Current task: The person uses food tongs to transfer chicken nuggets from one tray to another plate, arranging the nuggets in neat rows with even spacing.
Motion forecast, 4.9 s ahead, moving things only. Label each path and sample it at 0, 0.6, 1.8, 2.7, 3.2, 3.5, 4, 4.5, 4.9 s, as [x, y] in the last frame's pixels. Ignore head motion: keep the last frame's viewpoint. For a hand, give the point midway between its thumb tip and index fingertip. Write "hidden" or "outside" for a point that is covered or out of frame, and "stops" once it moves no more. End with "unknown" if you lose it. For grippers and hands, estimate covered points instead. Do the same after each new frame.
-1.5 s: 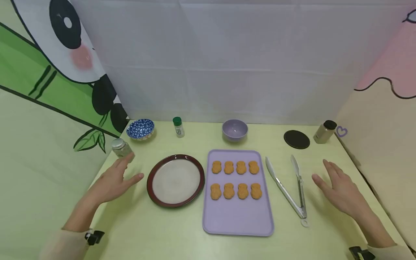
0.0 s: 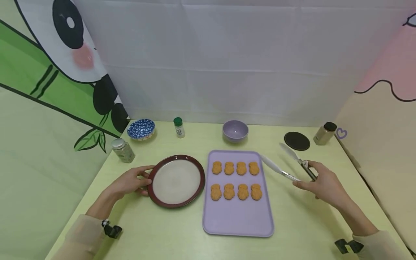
metal food tongs: [298, 172] [253, 162] [206, 161] [195, 161] [251, 158] [257, 162] [253, 159] [210, 156] [200, 162]
chicken nugget: [217, 168] [217, 168] [181, 165] [165, 169] stops
chicken nugget: [229, 168] [229, 168] [229, 168] [229, 168] [229, 168] [229, 167] [225, 163] [184, 163] [176, 167]
right hand: [293, 171] [248, 162] [202, 160] [189, 160] [244, 157] [251, 161] [247, 158] [205, 156] [194, 160]

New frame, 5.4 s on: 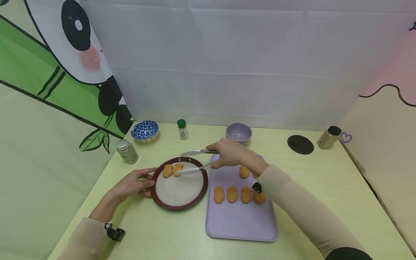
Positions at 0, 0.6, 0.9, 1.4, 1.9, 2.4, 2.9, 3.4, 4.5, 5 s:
metal food tongs: [209, 159] [272, 164] [274, 167] [264, 160] [218, 159] [213, 163] [267, 157] [287, 168] [225, 162] [222, 164]
chicken nugget: [244, 172] [244, 172] [245, 171] [232, 163] [191, 165] [188, 169] stops
chicken nugget: [257, 171] [257, 171] [257, 171] [257, 171] [257, 171] [257, 171] [257, 171] [257, 171] [199, 167] [198, 169]
right hand: [204, 158] [265, 163] [269, 166] [256, 160] [212, 159] [208, 162] [259, 157] [281, 166] [219, 161] [216, 164]

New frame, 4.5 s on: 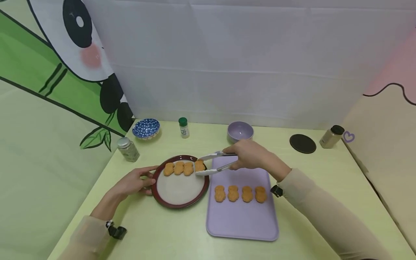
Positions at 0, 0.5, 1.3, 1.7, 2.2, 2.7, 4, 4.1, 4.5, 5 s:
metal food tongs: [226, 161] [223, 164] [254, 185] [253, 184] [206, 177] [189, 179] [268, 189] [268, 188] [259, 180] [207, 178]
chicken nugget: [220, 193] [220, 193] [220, 193] [219, 191] [176, 182] [162, 185] stops
chicken nugget: [233, 193] [233, 193] [233, 193] [233, 193] [233, 193] [233, 193] [233, 193] [234, 192] [226, 181] [178, 182]
right hand: [220, 160] [217, 163] [246, 183] [246, 183] [201, 177] [184, 179] [261, 188] [261, 187] [253, 179] [202, 176]

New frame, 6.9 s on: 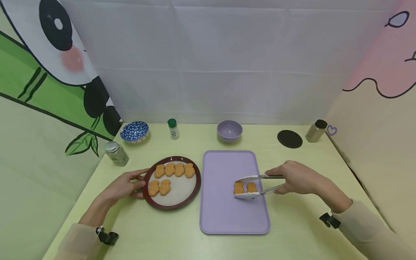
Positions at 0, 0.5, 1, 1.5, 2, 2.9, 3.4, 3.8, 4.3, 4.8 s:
metal food tongs: [270, 183] [232, 171] [203, 180] [207, 179] [273, 177] [282, 182] [232, 173] [214, 178] [215, 178] [254, 164]
chicken nugget: [239, 188] [200, 176] [176, 186] stops
chicken nugget: [252, 189] [252, 189] [252, 189] [252, 189] [252, 189] [248, 186] [200, 178] [186, 185] stops
right hand: [264, 182] [226, 173] [198, 179] [202, 177] [265, 175] [277, 181] [227, 173] [209, 177] [209, 178] [246, 164]

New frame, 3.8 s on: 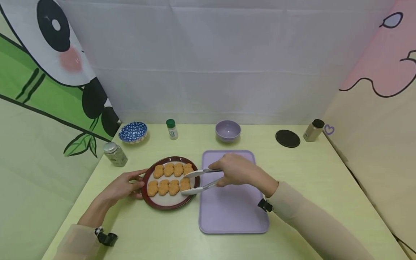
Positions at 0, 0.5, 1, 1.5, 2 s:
metal food tongs: [213, 178] [213, 178] [252, 163] [291, 166] [286, 180]
right hand: [208, 177] [208, 178] [245, 163] [286, 167] [283, 182]

